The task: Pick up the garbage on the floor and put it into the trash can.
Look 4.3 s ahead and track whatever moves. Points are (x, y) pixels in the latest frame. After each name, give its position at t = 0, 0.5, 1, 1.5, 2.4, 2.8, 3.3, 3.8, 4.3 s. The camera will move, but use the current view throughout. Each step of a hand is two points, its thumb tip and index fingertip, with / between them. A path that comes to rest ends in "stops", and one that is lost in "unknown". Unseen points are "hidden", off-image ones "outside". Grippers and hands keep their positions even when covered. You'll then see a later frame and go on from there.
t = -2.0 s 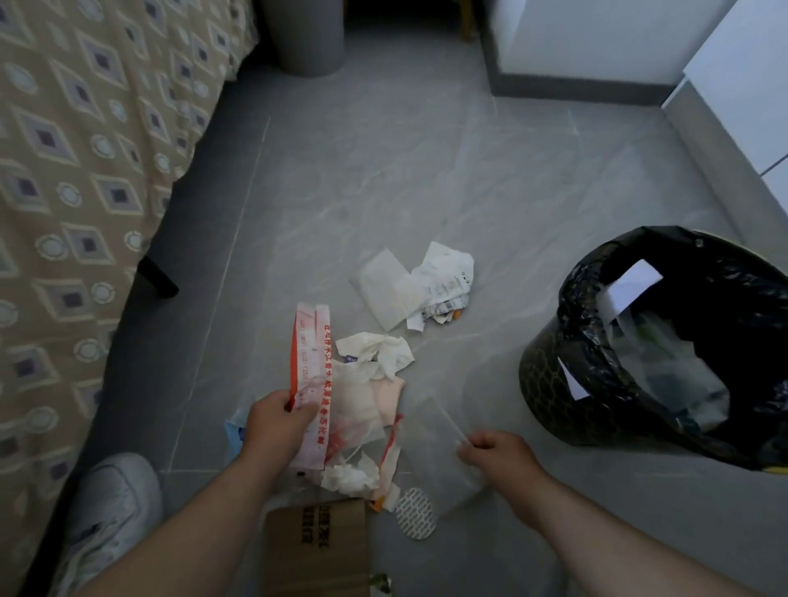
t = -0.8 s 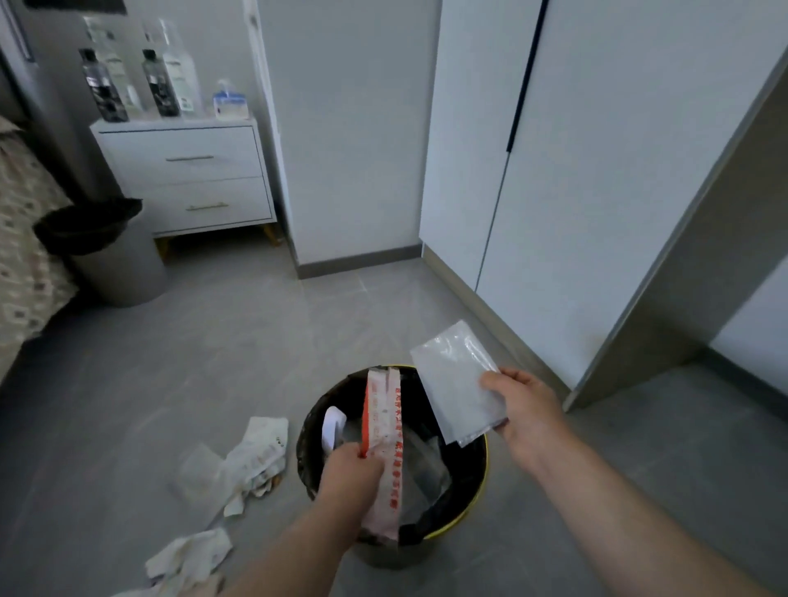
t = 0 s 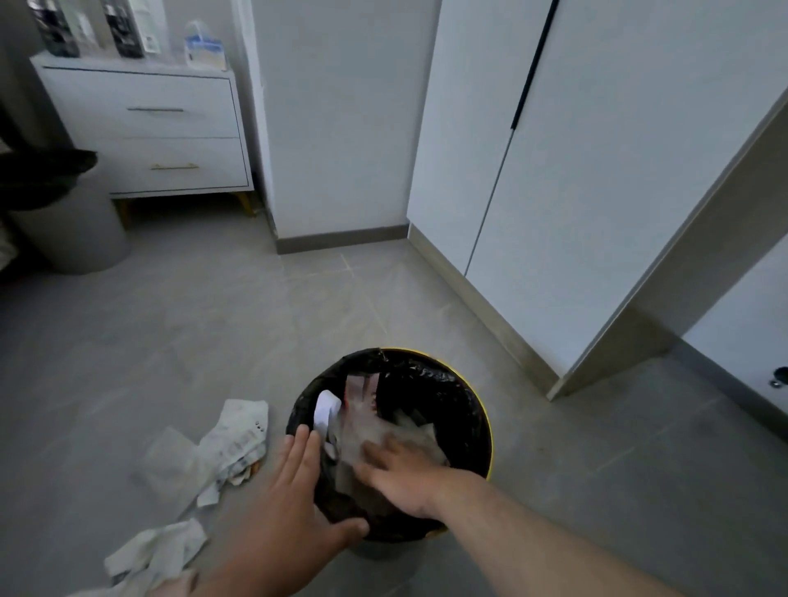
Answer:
clear plastic bag: (367, 449) (353, 452) (388, 452) (388, 452) (388, 452) (388, 452) (388, 452) hidden hidden
green and blue plastic wrapper: outside outside outside outside outside outside (267, 472) (387, 473) (404, 477)
clear zip bag with pink paper: outside outside outside outside outside (148, 550) (376, 366) (443, 377) (410, 419)
left hand: (370, 509)/(308, 413) (364, 519)/(295, 416) outside outside outside outside (259, 464)/(228, 475) (392, 425)/(349, 385) (365, 501)/(317, 416)
right hand: (350, 465)/(359, 450) (340, 469)/(348, 466) (139, 518)/(152, 520) outside outside (139, 542)/(136, 536) (395, 369)/(392, 358) (463, 383)/(462, 371) (437, 418)/(429, 414)

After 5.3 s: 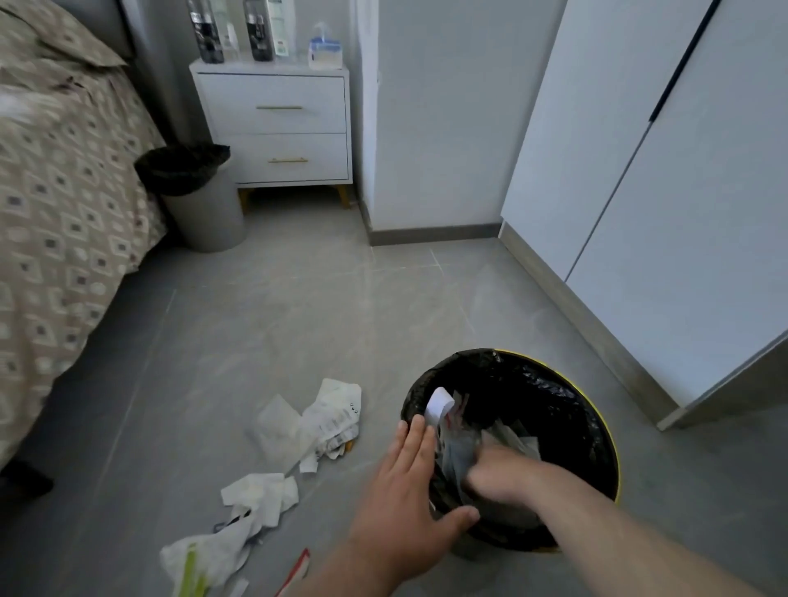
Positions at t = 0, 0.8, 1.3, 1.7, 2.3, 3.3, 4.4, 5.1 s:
green and blue plastic wrapper: (458, 458) (485, 471) (485, 471) (485, 471) (485, 471) (485, 471) (485, 471) hidden
clear zip bag with pink paper: (486, 453) (502, 478) (502, 478) (502, 478) (502, 478) (502, 478) (502, 478) hidden
white tissue with green strip: (203, 560) (203, 560) (206, 550) (211, 559) (184, 533) (384, 368) (497, 441) (497, 441)
crumpled tissue with red and orange wrappers: (295, 574) (295, 574) (295, 574) outside outside (532, 355) (552, 418) (473, 473)
left hand: (477, 503)/(430, 409) (121, 591)/(116, 568) (214, 572)/(190, 531) (191, 585)/(186, 564) (176, 563)/(176, 564) (393, 413)/(397, 405) (456, 477)/(427, 417) (465, 483)/(419, 398)
right hand: (464, 478)/(461, 477) (266, 495)/(269, 464) outside/(254, 589) outside outside (536, 372)/(545, 392) (552, 424)/(576, 441) (457, 485)/(474, 492)

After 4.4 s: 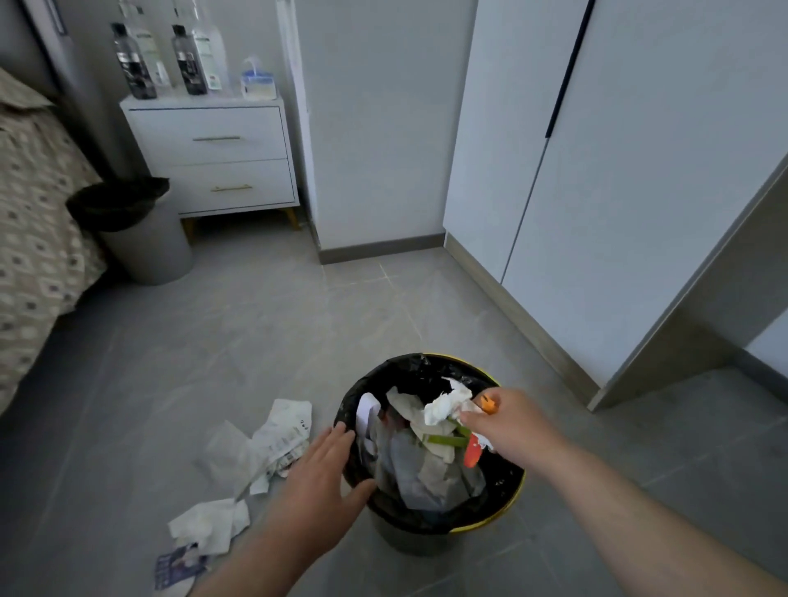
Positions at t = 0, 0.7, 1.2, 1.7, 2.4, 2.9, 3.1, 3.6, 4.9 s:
crumpled tissue with red and orange wrappers: (456, 409) (404, 469) (420, 477) (436, 484) (436, 484) (436, 484) (436, 484) (436, 484) hidden
brown cardboard piece: outside outside outside outside outside outside outside (233, 478) (395, 451)
round printed seal with paper scraps: outside outside outside outside outside outside outside (320, 399) (412, 478)
left hand: (376, 473)/(352, 421) (384, 477)/(345, 405) (101, 574)/(97, 562) outside outside outside outside (229, 474)/(206, 448) (399, 468)/(365, 406)
right hand: (460, 414)/(480, 427) (388, 482)/(404, 487) (211, 445)/(214, 459) outside outside outside outside (323, 382)/(325, 379) (411, 475)/(413, 440)

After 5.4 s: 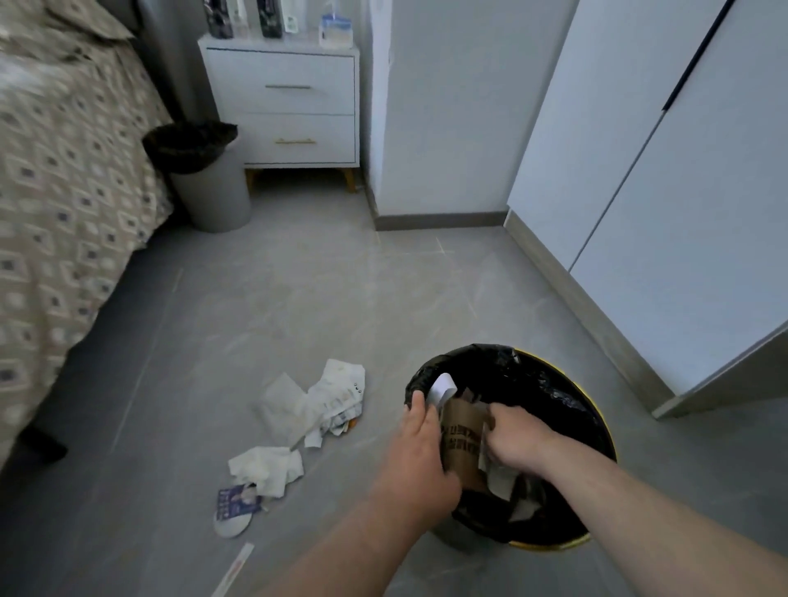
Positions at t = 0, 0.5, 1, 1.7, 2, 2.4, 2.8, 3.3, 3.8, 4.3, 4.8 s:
round printed seal with paper scraps: (495, 465) (510, 449) (510, 449) (510, 449) (510, 449) (510, 449) (510, 449) (510, 449) (510, 449) hidden hidden
crumpled tissue with purple card: (262, 474) (262, 474) (269, 478) (252, 480) (249, 483) (242, 485) (233, 470) (250, 345) (510, 397) (518, 428) hidden
bunch of printed white paper wrappers: (336, 398) (336, 398) (330, 388) (331, 402) (336, 403) (336, 414) (310, 430) (393, 347) (615, 406) (548, 440) (494, 455)
left hand: (452, 455)/(432, 389) (242, 469)/(224, 433) (255, 504)/(274, 450) (238, 490)/(233, 496) (232, 491)/(235, 495) (226, 498)/(223, 504) (226, 481)/(219, 487) (264, 368)/(251, 374) (513, 417)/(498, 418) (497, 459)/(441, 369) (489, 480)/(439, 380)
right hand: (479, 427)/(477, 427) (298, 384)/(292, 375) (328, 409)/(339, 380) (304, 432)/(323, 413) (270, 425)/(297, 414) (296, 434)/(300, 425) (314, 388)/(314, 394) (391, 293)/(387, 293) (647, 352)/(648, 352) (568, 381)/(567, 378) (471, 460)/(497, 417)

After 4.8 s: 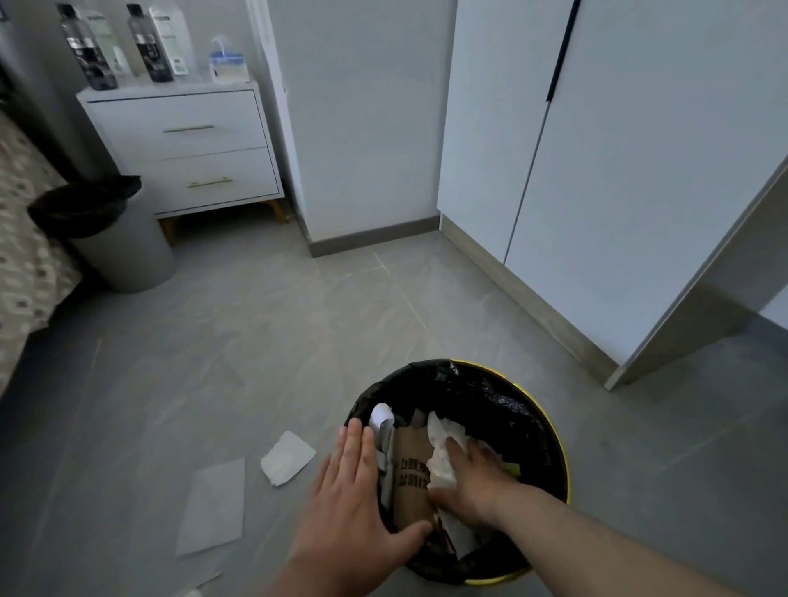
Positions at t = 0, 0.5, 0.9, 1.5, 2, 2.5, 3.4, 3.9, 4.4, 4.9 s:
bunch of printed white paper wrappers: (449, 474) (471, 491) stops
translucent white sheet: (212, 506) (212, 506) (212, 506) (212, 506) (212, 506) (199, 508) (222, 543) (229, 449) (477, 412) (514, 430)
square white cotton pad: (287, 458) (287, 458) (287, 458) (270, 461) (283, 488) (205, 510) (220, 529) (219, 432) (477, 390) (510, 400)
round cotton pad with swab and paper strip: outside outside outside outside outside outside outside (117, 513) (381, 416) (419, 430)
left hand: (431, 513)/(364, 415) (350, 558)/(309, 476) outside/(86, 593) outside outside outside (167, 594)/outside (135, 516)/(125, 535) (385, 426)/(374, 452) (418, 444)/(411, 460)
right hand: (425, 487)/(449, 431) (420, 436)/(433, 398) (264, 459)/(259, 431) (263, 486)/(269, 445) (273, 502)/(282, 498) (198, 521)/(205, 511) (214, 531)/(221, 536) (207, 455)/(220, 452) (471, 413)/(483, 413) (508, 411)/(518, 414)

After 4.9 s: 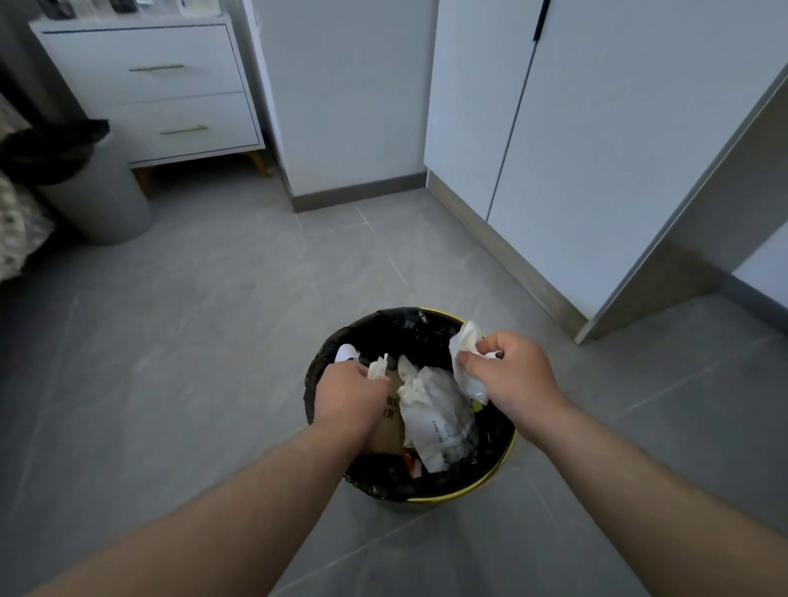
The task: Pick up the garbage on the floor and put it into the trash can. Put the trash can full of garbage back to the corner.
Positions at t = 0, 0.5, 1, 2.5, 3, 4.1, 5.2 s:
black trash can with yellow rim: (410, 409) (410, 409) (410, 409) (410, 409) (410, 409) (406, 383) hidden
translucent white sheet: (469, 369) (458, 377) (426, 361) (361, 423) stops
square white cotton pad: (468, 342) (455, 351) (439, 342) (364, 406) (373, 405) stops
round cotton pad with swab and paper strip: (378, 368) (393, 397) (396, 408) hidden hidden hidden hidden
left hand: (379, 382)/(370, 396) (391, 407)/(379, 396) (352, 372)/(336, 400) (266, 356)/(273, 373) (262, 301)/(276, 332) (309, 374)/(313, 374) unknown
right hand: (462, 350)/(472, 354) (447, 360)/(458, 360) (429, 337)/(447, 362) (360, 414)/(364, 377) (346, 359)/(340, 364) (506, 366)/(501, 379) unknown

